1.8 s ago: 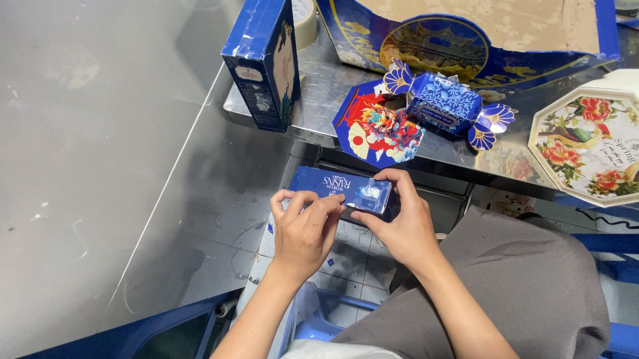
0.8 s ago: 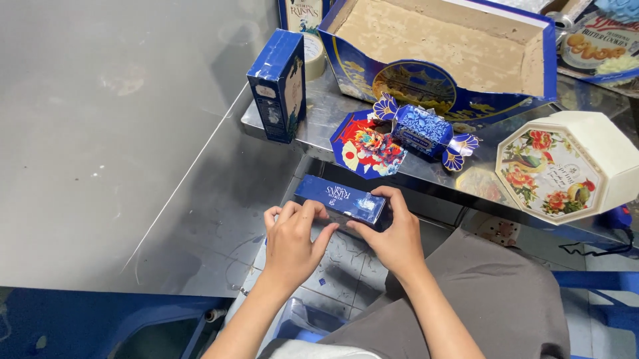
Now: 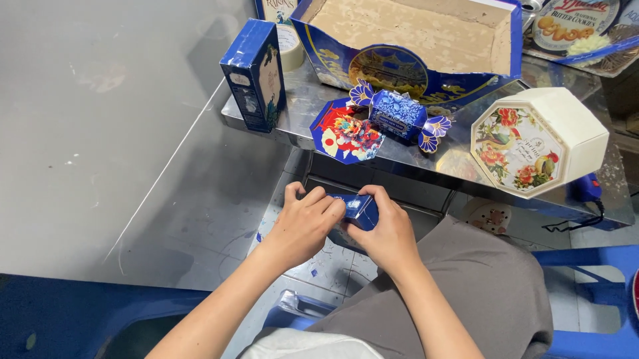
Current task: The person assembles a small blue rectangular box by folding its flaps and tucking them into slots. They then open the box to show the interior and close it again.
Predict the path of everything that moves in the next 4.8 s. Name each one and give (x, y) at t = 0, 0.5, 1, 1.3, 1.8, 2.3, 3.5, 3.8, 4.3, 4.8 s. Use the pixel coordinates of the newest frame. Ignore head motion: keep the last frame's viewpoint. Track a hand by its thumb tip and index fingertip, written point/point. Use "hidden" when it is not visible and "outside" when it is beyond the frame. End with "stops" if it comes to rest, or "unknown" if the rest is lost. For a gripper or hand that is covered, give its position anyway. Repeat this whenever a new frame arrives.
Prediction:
left hand: (329, 216)/(337, 213) (281, 214)/(286, 216) (261, 189)/(264, 174) (309, 201)/(305, 171) (308, 216)/(320, 202) (303, 207)/(309, 204) (344, 216)/(344, 214) (339, 223)/(342, 228) (325, 211)/(324, 217) (347, 217)/(344, 224)
right hand: (346, 230)/(360, 192) (343, 217)/(366, 184) (349, 216)/(374, 182) (348, 219)/(371, 184) (347, 230)/(363, 191) (347, 227)/(363, 187) (352, 226)/(364, 183) (353, 229)/(361, 186) (350, 223)/(368, 184) (352, 230)/(362, 189)

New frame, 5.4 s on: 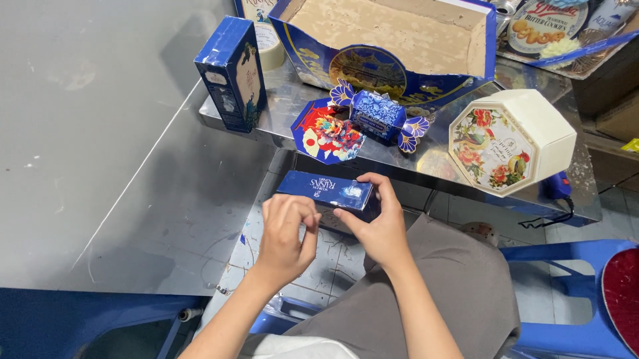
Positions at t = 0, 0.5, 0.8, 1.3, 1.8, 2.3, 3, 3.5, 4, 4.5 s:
blue raisins box with peacock print: (326, 199) (330, 218) (333, 214) (339, 212) (325, 197) (326, 210) (326, 210) (325, 213) (330, 215) (331, 215)
left hand: (312, 215)/(309, 230) (242, 192)/(252, 186) (245, 188)/(258, 171) (309, 225)/(301, 187) (299, 203)/(284, 180) (324, 224)/(317, 212) (323, 220)/(317, 222) (322, 222)/(316, 225) (322, 220)/(306, 225) (323, 224)/(311, 230)
right hand: (337, 214)/(358, 180) (351, 191)/(360, 181) (365, 188)/(369, 183) (374, 192)/(375, 192) (377, 178)/(366, 173) (339, 192)/(352, 190) (334, 195)/(353, 191) (332, 197)/(350, 193) (341, 198)/(351, 192) (343, 199)/(352, 192)

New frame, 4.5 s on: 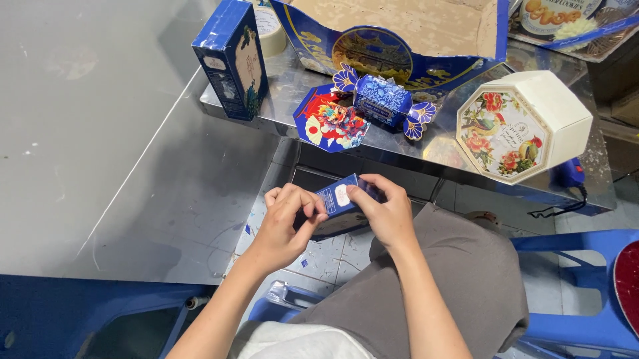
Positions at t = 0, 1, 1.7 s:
left hand: (324, 215)/(312, 221) (324, 217)/(316, 209) (324, 216)/(316, 216)

